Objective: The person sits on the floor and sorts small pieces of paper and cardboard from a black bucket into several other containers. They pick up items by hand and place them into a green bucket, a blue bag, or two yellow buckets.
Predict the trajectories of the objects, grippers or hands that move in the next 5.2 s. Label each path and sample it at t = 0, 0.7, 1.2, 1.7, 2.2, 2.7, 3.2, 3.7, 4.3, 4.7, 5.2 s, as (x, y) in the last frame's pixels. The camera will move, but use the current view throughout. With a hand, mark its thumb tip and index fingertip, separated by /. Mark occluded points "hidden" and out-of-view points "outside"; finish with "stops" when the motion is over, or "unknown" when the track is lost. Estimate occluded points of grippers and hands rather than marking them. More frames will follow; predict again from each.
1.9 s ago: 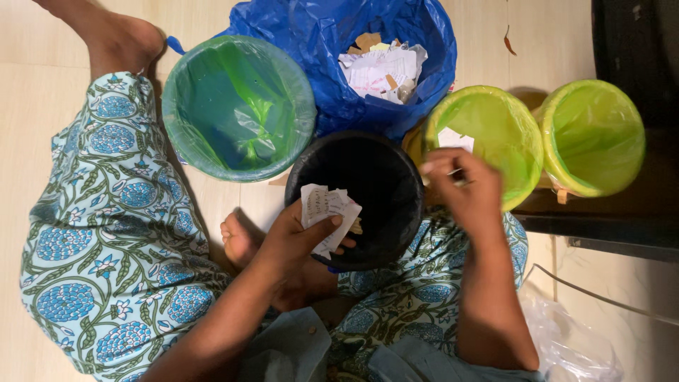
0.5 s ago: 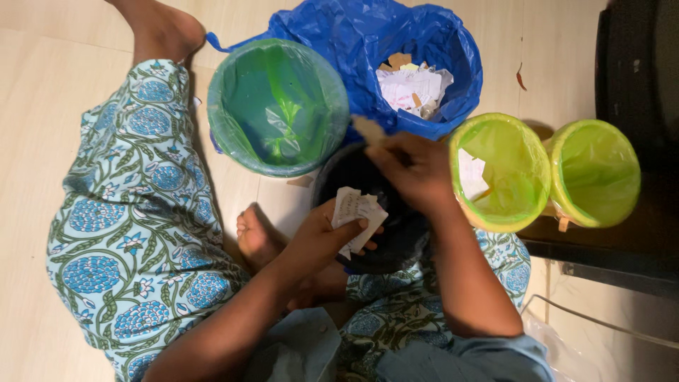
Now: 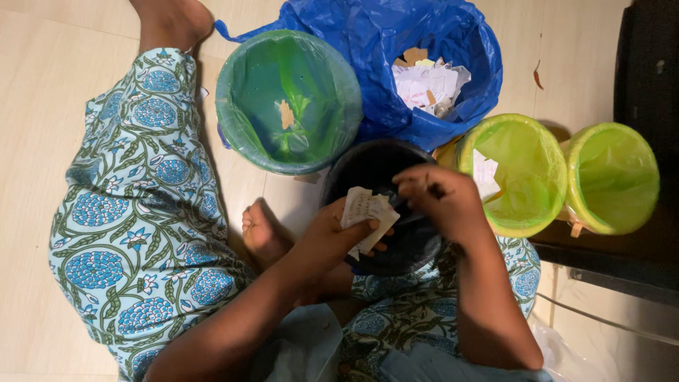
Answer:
stack of white paper scraps: (368, 216) (364, 217) (365, 212) (354, 203) (322, 188) (322, 187) (328, 187) (330, 188) (331, 187) stops
torn white paper scrap: hidden (396, 216) (495, 167) (501, 176) stops
left hand: (373, 225)/(381, 210) (373, 224)/(378, 208) (375, 223)/(380, 205) (367, 213)/(371, 195) (336, 196)/(339, 179) (337, 195)/(340, 178) (340, 194)/(344, 179) (343, 197)/(345, 181) (343, 197)/(347, 182) stops
right hand: (403, 189)/(399, 179) (396, 220)/(400, 216) (508, 178)/(509, 177) (445, 184)/(449, 170) (365, 200)/(357, 188) (356, 205)/(350, 194) (388, 205)/(381, 188) (392, 197)/(388, 183) (380, 208)/(382, 206) (360, 183)/(366, 184) (374, 178)/(371, 174)

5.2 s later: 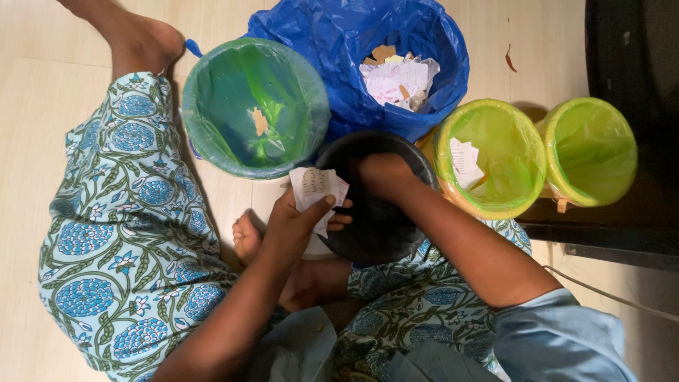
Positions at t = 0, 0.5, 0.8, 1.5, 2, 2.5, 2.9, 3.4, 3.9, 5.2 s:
stack of white paper scraps: (318, 191) (320, 192) (327, 196) (333, 197) (335, 196) (339, 196) (338, 196) (338, 206) (342, 206) (336, 208)
paper scrap with handwriting: hidden hidden hidden (342, 195) (348, 195) (421, 156) (473, 171) (473, 171) (473, 171) hidden
small white paper scrap: hidden hidden hidden hidden hidden (338, 175) (337, 175) (346, 187) (482, 139) hidden
left hand: (329, 198)/(332, 185) (332, 200)/(337, 187) (340, 205)/(343, 189) (346, 213)/(344, 197) (349, 215)/(348, 198) (348, 215)/(347, 200) (348, 214)/(348, 201) (350, 219)/(349, 208) stops
right hand: (360, 176)/(358, 173) (482, 140)/(487, 140) (425, 165)/(426, 164) (360, 189)/(357, 187) (366, 194)/(369, 185) (465, 153)/(473, 151) (505, 142)/(533, 120) (349, 184)/(350, 177) (491, 141)/(499, 139) (469, 162)/(484, 141)

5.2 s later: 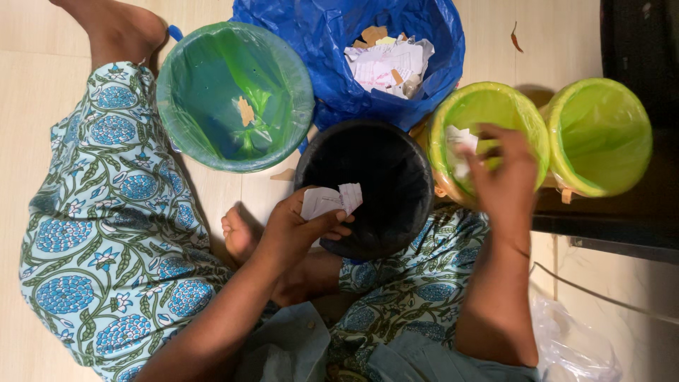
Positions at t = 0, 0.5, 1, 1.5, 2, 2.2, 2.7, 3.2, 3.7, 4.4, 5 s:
stack of white paper scraps: (324, 203) (320, 203) (320, 203) (328, 207) (325, 212) (325, 212) (325, 212) (476, 146) hidden hidden hidden
white paper strip: (350, 196) (414, 165) (464, 143) (464, 143) hidden hidden hidden hidden hidden hidden hidden
rounded white paper scrap: hidden hidden hidden (338, 196) (464, 156) (464, 156) (464, 156) hidden hidden hidden hidden
large crumpled white paper: (387, 63) (387, 63) (387, 63) (387, 63) (387, 63) (387, 63) (387, 63) (387, 63) (387, 63) (379, 53) (440, 32)
left hand: (339, 214)/(341, 201) (339, 214)/(340, 202) (339, 215)/(340, 204) (341, 220)/(344, 205) (341, 220)/(343, 212) (341, 220)/(342, 206) (341, 218)/(337, 180) (342, 221)/(338, 179) (343, 223)/(344, 189) (340, 223)/(345, 196) (341, 223)/(343, 197)
right hand: (461, 153)/(477, 131) (437, 166)/(436, 159) (414, 172)/(418, 147) (366, 188)/(367, 185) (513, 135)/(526, 123) (406, 166)/(408, 153) (342, 208)/(343, 188) (502, 146)/(525, 143) (404, 88)/(407, 61) (387, 61)/(392, 50) (431, 33)/(440, 28)

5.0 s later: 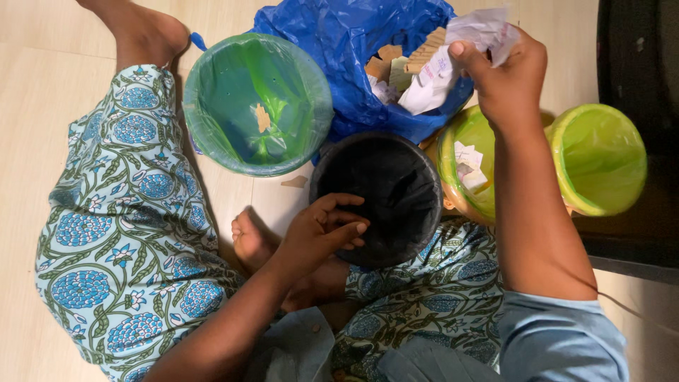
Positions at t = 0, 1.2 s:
large crumpled white paper: (467, 48) (441, 40)

